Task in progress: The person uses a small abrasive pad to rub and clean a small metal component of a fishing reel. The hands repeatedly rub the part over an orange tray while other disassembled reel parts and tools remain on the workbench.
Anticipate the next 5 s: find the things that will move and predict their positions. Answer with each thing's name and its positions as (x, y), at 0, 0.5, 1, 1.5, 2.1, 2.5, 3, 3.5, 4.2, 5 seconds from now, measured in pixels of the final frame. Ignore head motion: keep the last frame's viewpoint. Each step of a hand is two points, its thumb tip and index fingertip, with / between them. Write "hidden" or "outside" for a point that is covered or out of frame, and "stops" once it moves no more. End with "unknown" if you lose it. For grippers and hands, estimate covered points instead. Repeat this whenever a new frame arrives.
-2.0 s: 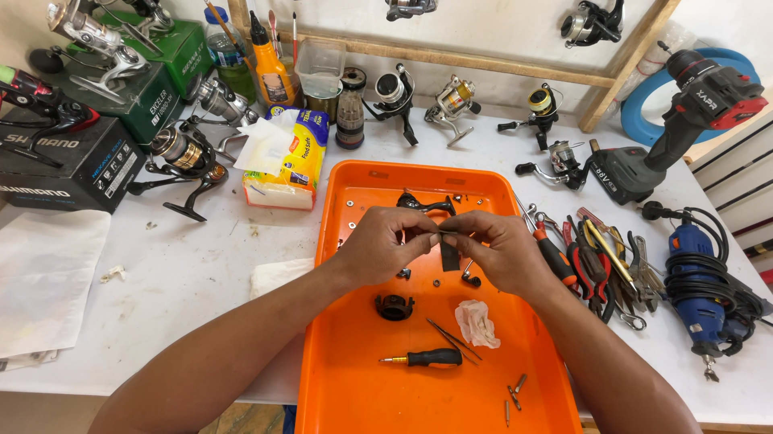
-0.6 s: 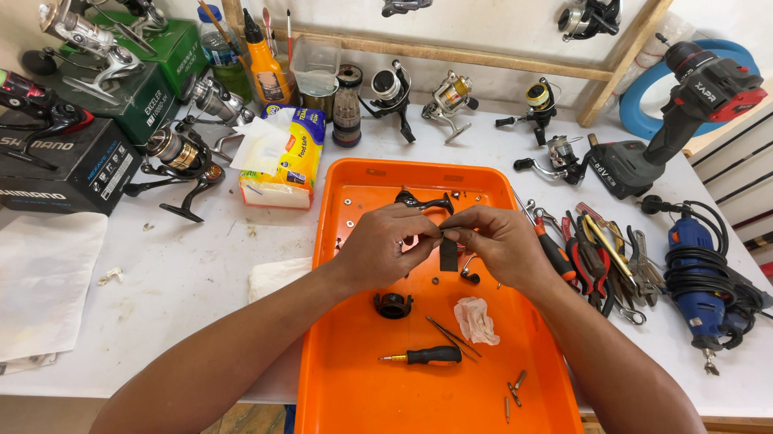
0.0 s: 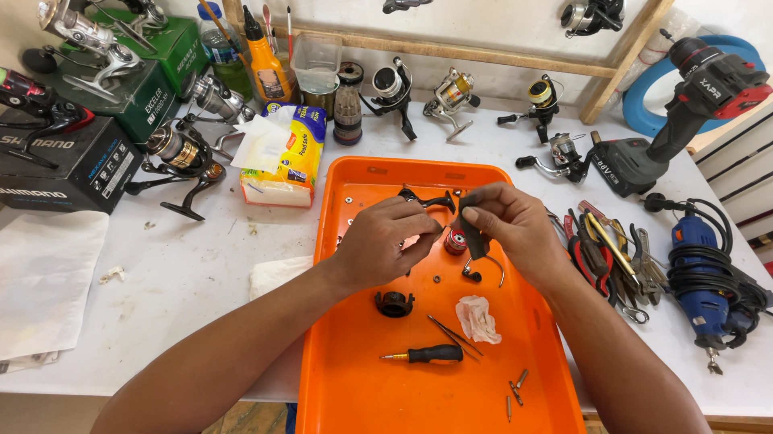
dark abrasive pad strip: (472, 230) (473, 228) (447, 244) (450, 238) (458, 231) (443, 245) (446, 246) stops
right hand: (466, 213)/(463, 201) (465, 208)/(469, 206) (446, 239)/(436, 227) (447, 238)/(441, 230) (455, 222)/(450, 213) (449, 239)/(437, 222) (446, 238)/(437, 225) (450, 236)/(441, 219) (450, 236)/(441, 215) (449, 236)/(442, 212)

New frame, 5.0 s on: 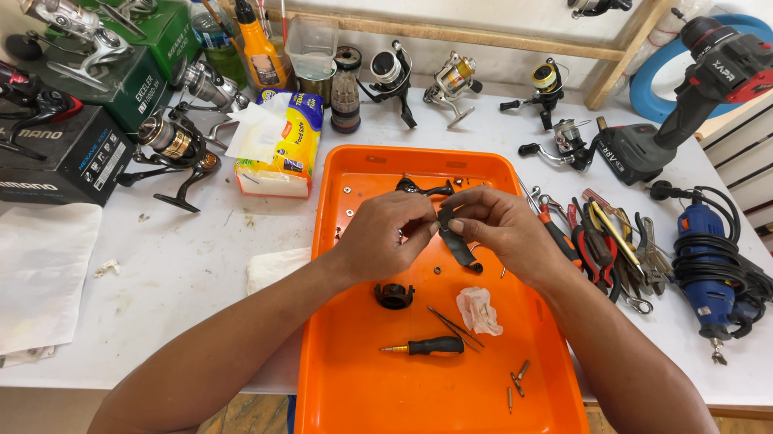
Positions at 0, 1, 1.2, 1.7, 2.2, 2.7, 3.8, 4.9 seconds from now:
dark abrasive pad strip: (452, 236) (474, 203) (462, 201) (448, 215) (434, 236) (433, 235) (431, 225) (444, 222)
small thin metal reel part: (437, 223) (445, 220) (444, 220) hidden hidden hidden hidden (446, 245)
left hand: (436, 223)/(429, 231) (440, 224)/(443, 228) (439, 222)/(441, 226) (445, 236)/(446, 233) (447, 247)/(451, 252) (446, 243)/(446, 251) (442, 241)/(454, 240) (447, 245)/(453, 251)
right hand: (450, 227)/(442, 202) (493, 193)/(469, 197) (475, 209)/(475, 192) (454, 231)/(457, 215) (450, 250)/(447, 233) (452, 249)/(450, 228) (453, 239)/(450, 222) (455, 238)/(456, 227)

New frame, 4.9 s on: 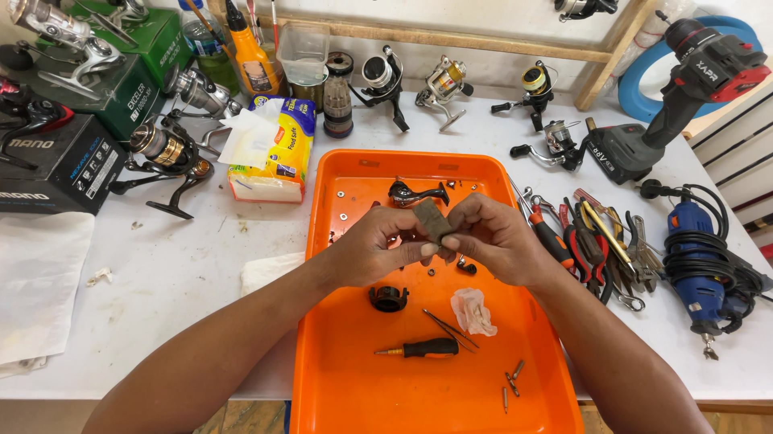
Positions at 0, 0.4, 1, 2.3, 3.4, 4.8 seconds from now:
dark abrasive pad strip: (436, 225) (463, 203) (429, 235) (447, 210) (439, 216) (440, 217)
small thin metal reel part: (438, 248) (444, 241) hidden (442, 232) stops
left hand: (440, 248)/(445, 254) (443, 242)/(445, 243) (440, 254)/(449, 255) (436, 234)/(437, 232) (430, 236)/(439, 236) (437, 234)/(434, 239)
right hand: (447, 241)/(448, 230) (473, 212)/(473, 205) (448, 248)/(445, 231) (456, 225)/(458, 217) (450, 234)/(446, 216) (445, 232)/(443, 235)

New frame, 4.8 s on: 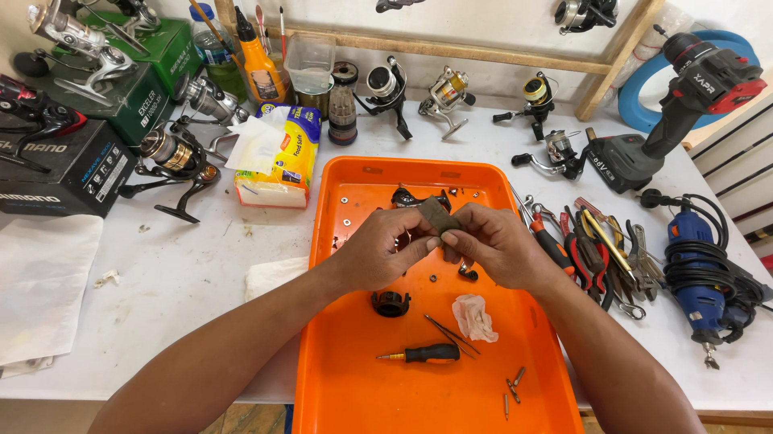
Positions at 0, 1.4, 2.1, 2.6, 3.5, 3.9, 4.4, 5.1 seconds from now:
dark abrasive pad strip: (442, 223) (440, 226) (457, 216) (453, 217) (443, 221) (453, 208) (446, 208) (445, 218)
small thin metal reel part: (440, 240) hidden (437, 235) (437, 229) (439, 232) (440, 233) (434, 223) (435, 234)
left hand: (439, 239)/(435, 244) (448, 245)/(444, 253) (432, 237)/(434, 239) (429, 232)/(433, 232) (435, 250)/(432, 246) (432, 235)/(434, 232) (427, 227)/(428, 222) (436, 234)/(436, 236)
right hand: (447, 238)/(445, 240) (439, 239)/(447, 254) (453, 232)/(446, 235) (444, 232)/(442, 227) (439, 237)/(442, 238) (450, 222)/(451, 221) (452, 221)/(444, 202) (443, 231)/(444, 227)

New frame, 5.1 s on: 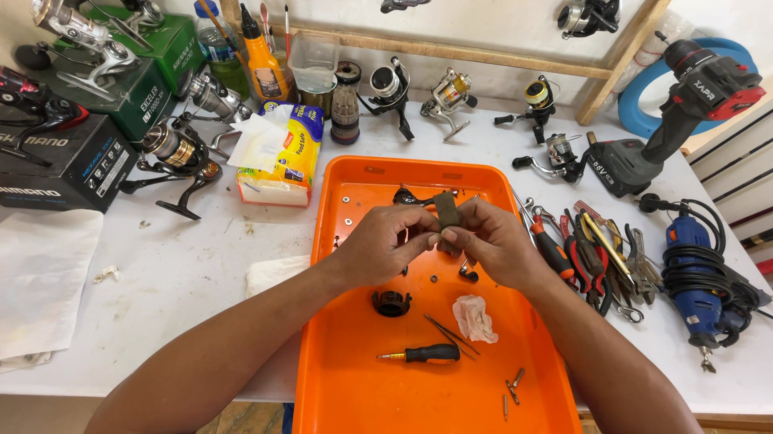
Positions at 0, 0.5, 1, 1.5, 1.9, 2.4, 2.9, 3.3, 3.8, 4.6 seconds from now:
dark abrasive pad strip: (448, 219) (463, 220) (455, 220) (468, 212) (458, 225) (454, 228) (443, 222) (455, 222) (443, 222) (444, 234)
right hand: (446, 232)/(446, 228) (451, 227)/(450, 235) (451, 232)/(451, 219) (463, 214)/(453, 212) (449, 227)/(441, 230) (443, 233)/(435, 236) (443, 234)/(435, 224) (449, 226)/(440, 236) (443, 235)/(439, 225) (440, 244)/(440, 247)

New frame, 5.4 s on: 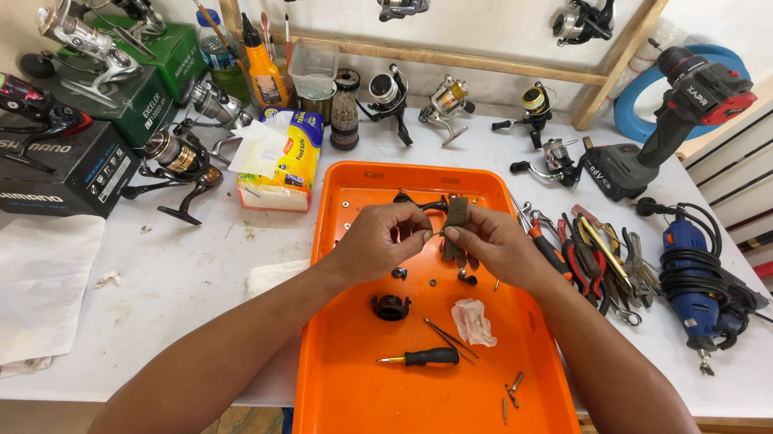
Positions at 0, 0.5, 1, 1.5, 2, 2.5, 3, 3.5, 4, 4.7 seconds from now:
dark abrasive pad strip: (455, 224) (455, 225) (456, 223) (458, 224) (462, 219) (445, 231) (454, 226) (450, 232) (456, 235) (448, 242)
left hand: (425, 235)/(428, 233) (431, 229)/(431, 226) (431, 238)/(435, 236) (431, 237)/(432, 242) (428, 229)/(428, 229) (430, 229)/(431, 229) (433, 243)/(436, 242) (438, 245)/(436, 249) (434, 242)/(433, 244) (432, 245)/(436, 252)

